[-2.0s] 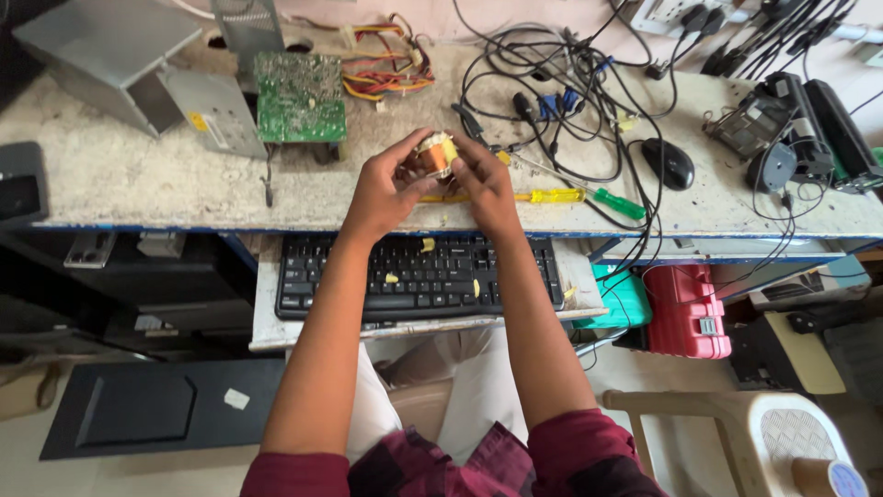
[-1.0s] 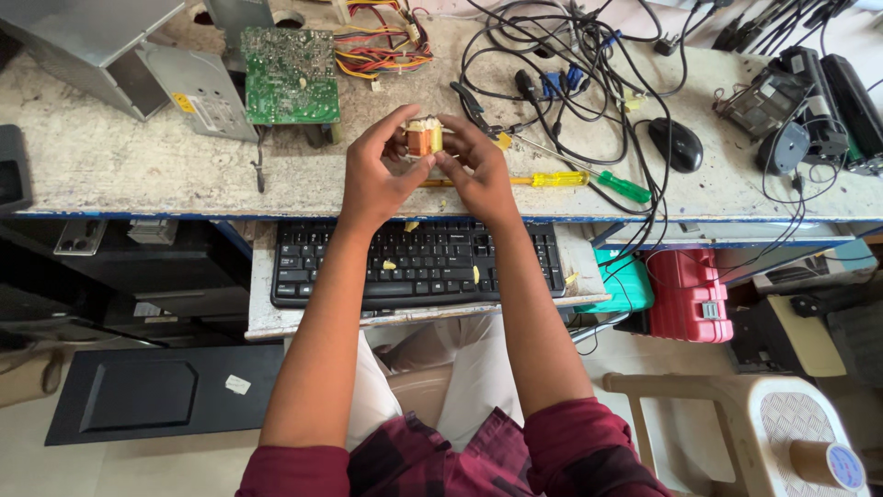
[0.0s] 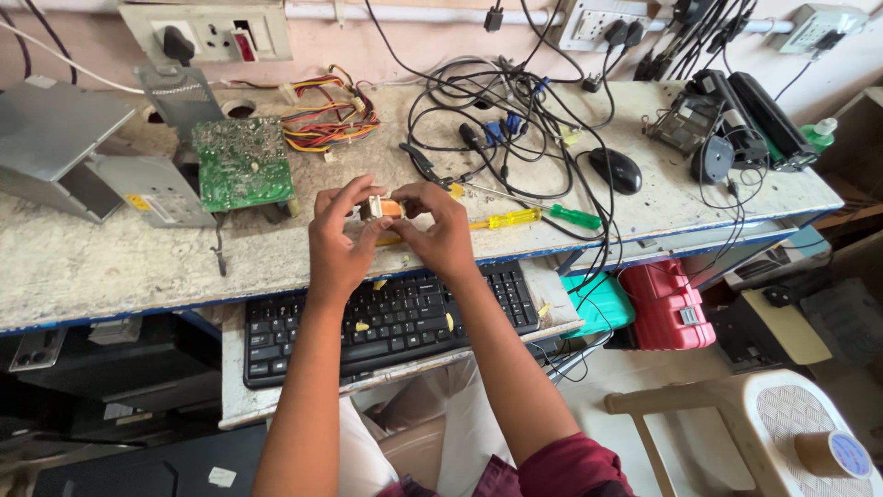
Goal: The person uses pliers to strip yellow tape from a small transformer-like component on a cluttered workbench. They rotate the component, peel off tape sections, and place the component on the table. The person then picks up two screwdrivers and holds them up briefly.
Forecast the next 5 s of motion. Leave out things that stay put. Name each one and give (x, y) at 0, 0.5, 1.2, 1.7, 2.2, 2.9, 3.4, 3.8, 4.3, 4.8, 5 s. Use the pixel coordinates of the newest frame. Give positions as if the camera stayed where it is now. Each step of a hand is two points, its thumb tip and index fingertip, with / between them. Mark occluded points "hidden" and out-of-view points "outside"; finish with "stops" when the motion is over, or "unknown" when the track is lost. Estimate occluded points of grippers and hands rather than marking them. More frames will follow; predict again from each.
small copper-wound transformer: (384, 208) (390, 207) (386, 211) (373, 205) (374, 210) (372, 214) (380, 214) (399, 229) stops
long yellow screwdriver: (494, 222) (494, 222) (494, 222) (494, 222) (494, 222) (494, 222) (580, 194) (575, 140) (448, 67) (431, 85) (436, 76)
left hand: (396, 216)/(371, 168) (385, 220)/(381, 184) (383, 219)/(386, 180) (378, 198)/(377, 167) (394, 224)/(380, 165) (399, 229)/(383, 185) (410, 228)/(377, 169) (424, 250)/(406, 179) (321, 195)/(349, 187) (340, 199)/(368, 188) (326, 202)/(366, 192)
right hand: (386, 220)/(393, 194) (387, 223)/(393, 183) (394, 198)/(390, 194) (382, 211)/(383, 213) (400, 200)/(391, 199) (481, 221)/(489, 197) (613, 180)/(635, 166) outside outside outside outside

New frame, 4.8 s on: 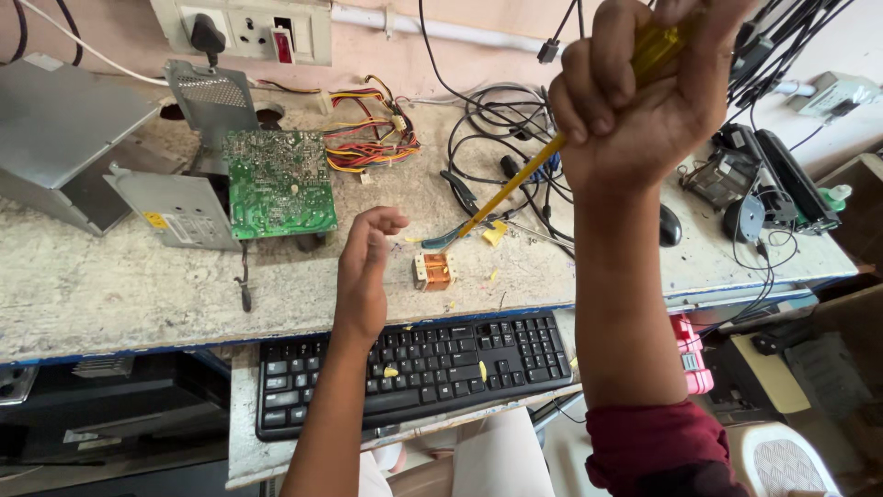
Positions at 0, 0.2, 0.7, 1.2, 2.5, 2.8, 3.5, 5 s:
long yellow screwdriver: (555, 146) (577, 142) (544, 126) (480, 98) (481, 98) (489, 102) (549, 129) (492, 104)
green-handled screwdriver: (596, 261) (596, 261) (596, 261) (596, 261) (582, 183) (526, 163) outside outside
left hand: (377, 231)/(400, 217) (361, 232)/(398, 220) (376, 229)/(406, 205) (464, 112)/(471, 128) (457, 117)/(470, 134) (465, 115)/(484, 129) (512, 122)/(528, 146) (461, 100)/(476, 135)
right hand: (739, 29)/(646, 49) outside/(672, 25) outside/(573, 67) (518, 40)/(492, 17) (588, 169)/(580, 163) (544, 188)/(532, 191) (752, 52)/(743, 37) (706, 33)/(698, 56)

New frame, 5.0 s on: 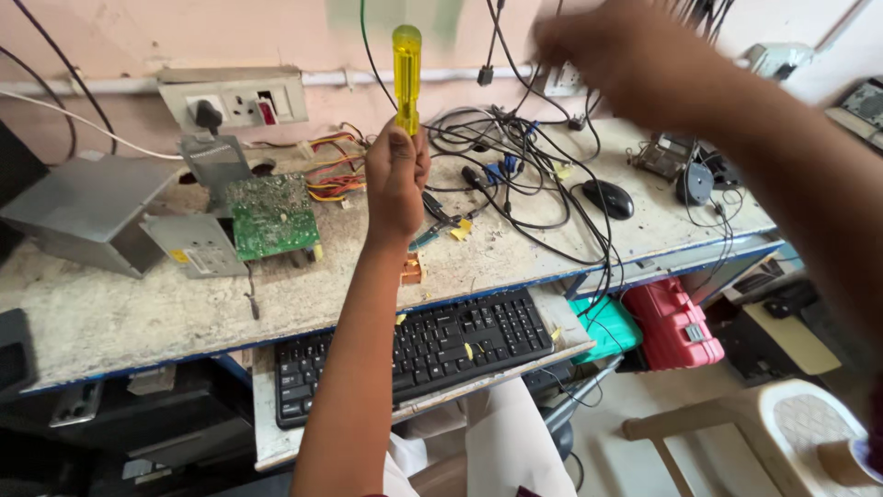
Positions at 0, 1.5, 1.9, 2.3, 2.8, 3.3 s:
long yellow screwdriver: (407, 117) (405, 123) (414, 123) (406, 125) (410, 120) (439, 170)
green-handled screwdriver: (435, 21) hidden hidden (547, 94) (482, 196) hidden
left hand: (396, 121)/(420, 147) (395, 127)/(419, 151) (402, 129)/(423, 152) (390, 137)/(415, 160) (398, 141)/(415, 174) (427, 284)/(401, 242)
right hand: (582, 34)/(586, 52) (590, 33)/(590, 52) (586, 53)/(584, 70) (577, 137)/(567, 143) (495, 161)/(495, 131) (500, 21)/(475, 60)

